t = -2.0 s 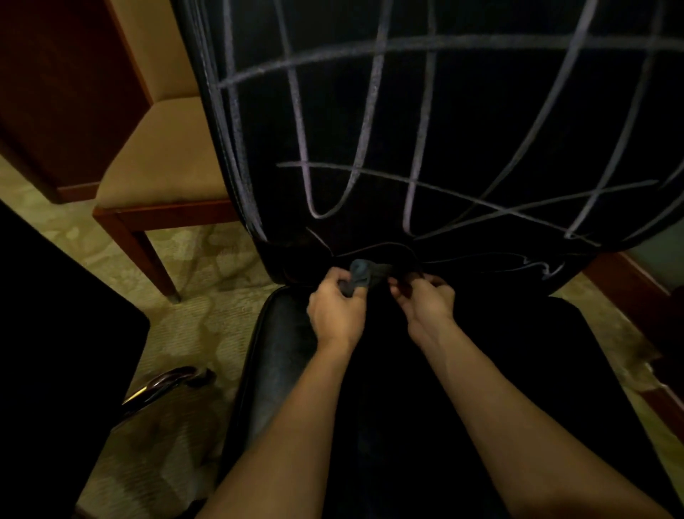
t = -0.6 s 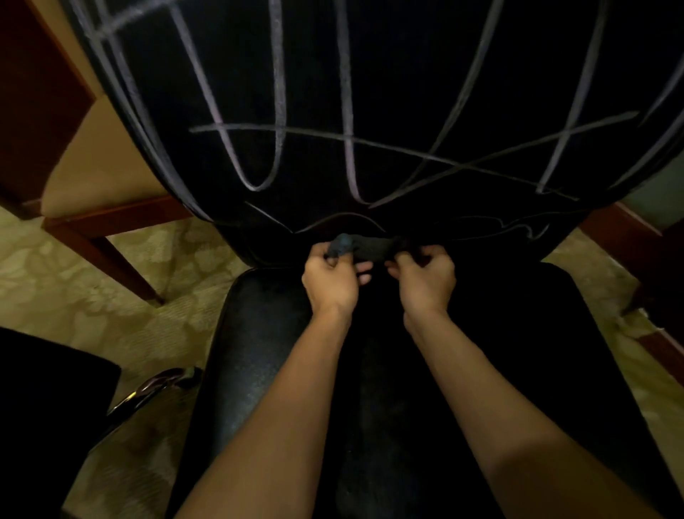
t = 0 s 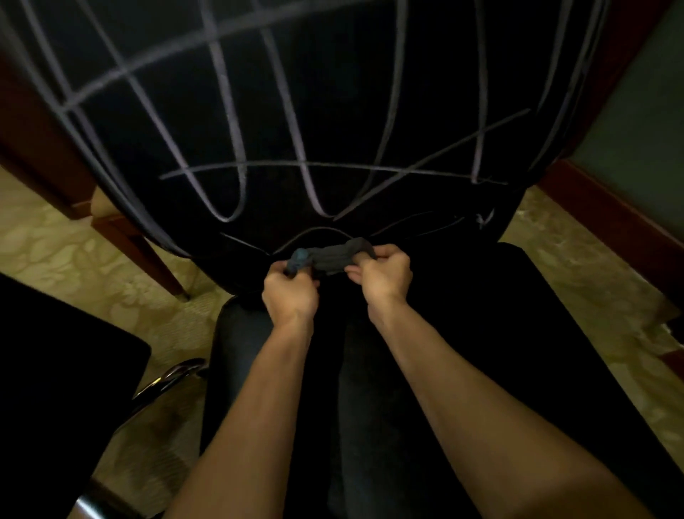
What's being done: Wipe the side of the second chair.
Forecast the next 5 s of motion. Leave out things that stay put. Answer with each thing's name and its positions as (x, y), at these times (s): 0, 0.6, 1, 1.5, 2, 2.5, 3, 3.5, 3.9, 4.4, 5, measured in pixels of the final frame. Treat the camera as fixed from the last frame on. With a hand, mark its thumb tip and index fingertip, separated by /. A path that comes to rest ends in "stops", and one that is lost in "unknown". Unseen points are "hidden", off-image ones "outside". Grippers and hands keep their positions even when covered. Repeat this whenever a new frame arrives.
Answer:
dark grey cloth: (331, 257) (375, 247) (436, 251) (515, 279) (559, 300) (626, 325) (635, 336) (612, 342) (622, 353) outside outside
left hand: (298, 263)/(299, 262) (350, 251)/(345, 249) (412, 248)/(410, 251) (485, 271)/(471, 268) (517, 289)/(501, 286) (572, 312)/(558, 311) (597, 328)/(577, 316) (578, 331)/(564, 326) (594, 340)/(576, 334) (673, 426)/(656, 416) outside/(671, 453)
right hand: (358, 256)/(363, 254) (402, 252)/(412, 248) (462, 266)/(473, 263) (551, 295)/(564, 298) (598, 318)/(622, 328) (679, 328)/outside (671, 343)/outside (656, 348)/(670, 355) (649, 364)/(674, 383) outside outside

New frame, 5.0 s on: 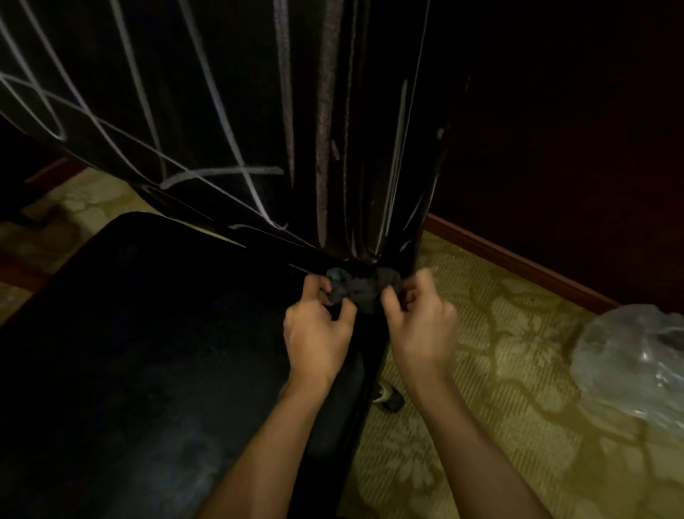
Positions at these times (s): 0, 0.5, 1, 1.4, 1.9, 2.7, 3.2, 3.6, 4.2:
dark grey cloth: (363, 290) (366, 287) (367, 293) (361, 295) (392, 262) (414, 215) (414, 218) (416, 191) (439, 251)
left hand: (349, 293)/(335, 289) (354, 296)/(347, 290) (353, 300)/(344, 295) (347, 300)/(337, 301) (378, 289)/(375, 288) (410, 261)/(409, 284) (431, 276)/(428, 277) (430, 241)/(431, 248) (430, 290)/(430, 299)
right hand: (386, 283)/(400, 288) (387, 287)/(403, 294) (386, 292)/(400, 290) (387, 289)/(401, 293) (413, 239)/(421, 234) (432, 183)/(450, 173) (429, 182)/(449, 170) (433, 139)/(459, 108) (462, 219)/(501, 195)

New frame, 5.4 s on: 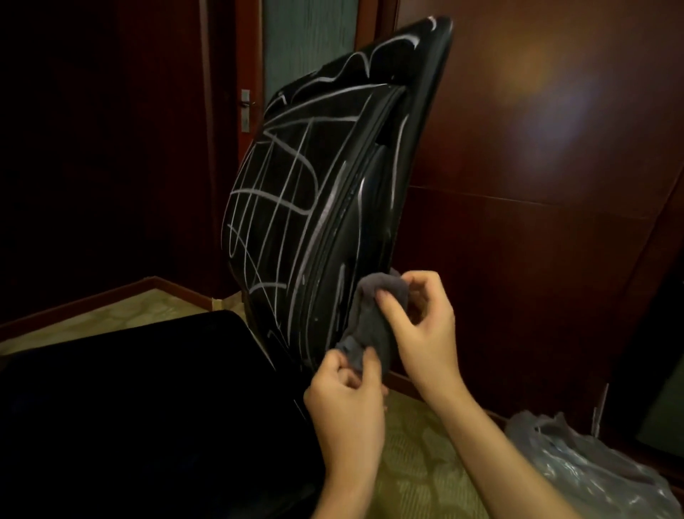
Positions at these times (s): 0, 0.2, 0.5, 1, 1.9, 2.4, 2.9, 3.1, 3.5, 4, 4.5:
dark grey cloth: (371, 319) (379, 245) (380, 271) (392, 201) (404, 123) (376, 238) (393, 158) (394, 151) (401, 65) (381, 46) (357, 49)
left hand: (370, 344)/(369, 373) (376, 277)/(368, 318) (379, 300)/(373, 334) (391, 236)/(381, 270) (386, 143)/(385, 167) (375, 267)/(363, 287) (388, 194)/(387, 205) (392, 177)/(392, 184) (386, 52)/(383, 60) (360, 30)/(358, 29) (352, 26)/(350, 34)
right hand: (378, 293)/(391, 286) (387, 210)/(409, 205) (388, 244)/(401, 243) (400, 169)/(420, 169) (415, 74)/(434, 77) (389, 216)/(404, 217) (400, 142)/(418, 142) (404, 139)/(421, 136) (417, 59)/(431, 56) (406, 48)/(408, 64) (373, 38)/(378, 49)

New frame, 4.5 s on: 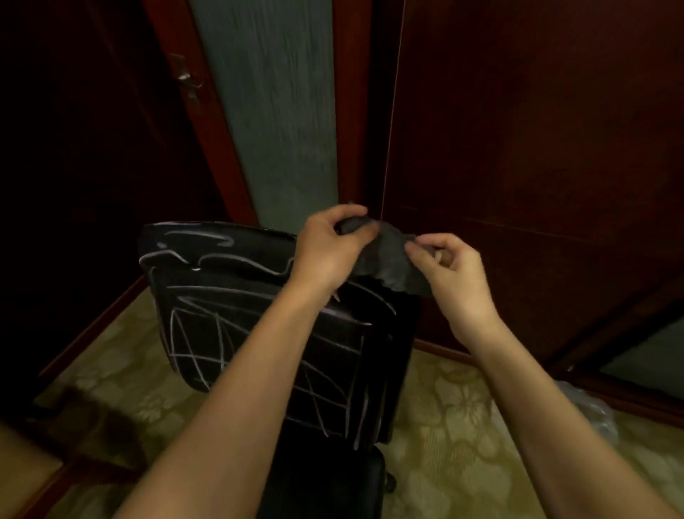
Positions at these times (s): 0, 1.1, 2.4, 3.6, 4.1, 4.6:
dark grey cloth: (387, 257) (278, 240) outside (276, 238) (212, 232) (169, 238)
left hand: (375, 223)/(369, 210) (254, 214)/(258, 219) outside (252, 215)/(249, 216) (198, 256)/(191, 234) (156, 253)/(145, 240)
right hand: (407, 242)/(411, 239) (277, 227)/(288, 228) outside (280, 234)/(282, 229) (223, 247)/(231, 225) (193, 249)/(192, 233)

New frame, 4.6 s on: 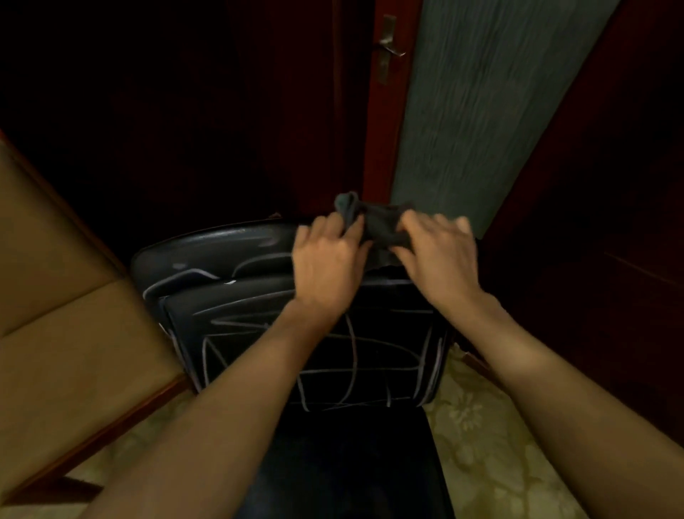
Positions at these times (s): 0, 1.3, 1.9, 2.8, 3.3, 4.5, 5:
dark grey cloth: (378, 228) (302, 227) (472, 251) (145, 263) (92, 322) (396, 280) (386, 280)
left hand: (362, 241)/(352, 222) (289, 242)/(276, 217) (443, 252)/(443, 231) (127, 269)/(114, 251) (89, 315)/(92, 308) (378, 260)/(377, 262) (374, 264)/(368, 264)
right hand: (396, 247)/(404, 231) (318, 243)/(328, 227) (477, 260)/(494, 252) (153, 255)/(152, 223) (79, 290)/(80, 279) (405, 267)/(410, 269) (402, 269)/(402, 263)

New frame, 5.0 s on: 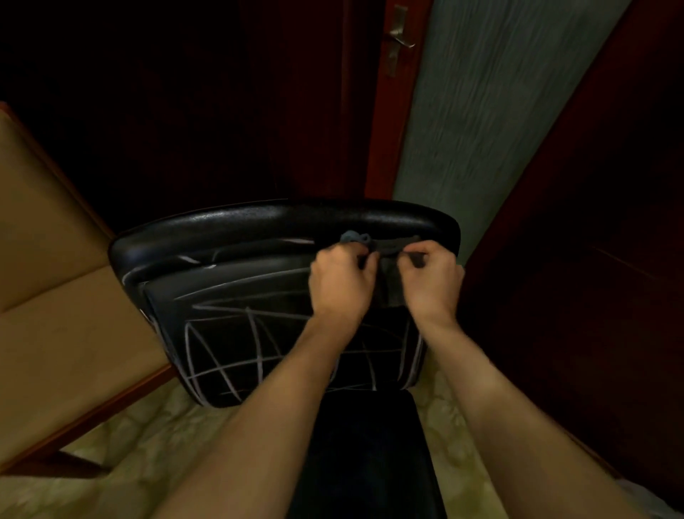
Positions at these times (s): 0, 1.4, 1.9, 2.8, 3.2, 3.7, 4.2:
dark grey cloth: (386, 265) (192, 280) (179, 279) (440, 272) (349, 262) (203, 280) (345, 265)
left hand: (375, 248)/(369, 249) (163, 271)/(168, 269) (154, 266)/(159, 269) (426, 263)/(424, 268) (331, 259)/(333, 262) (182, 279)/(189, 271) (327, 260)/(327, 255)
right hand: (403, 254)/(403, 249) (206, 267)/(214, 258) (192, 261)/(195, 248) (458, 270)/(460, 261) (366, 261)/(368, 251) (221, 266)/(225, 267) (361, 262)/(358, 252)

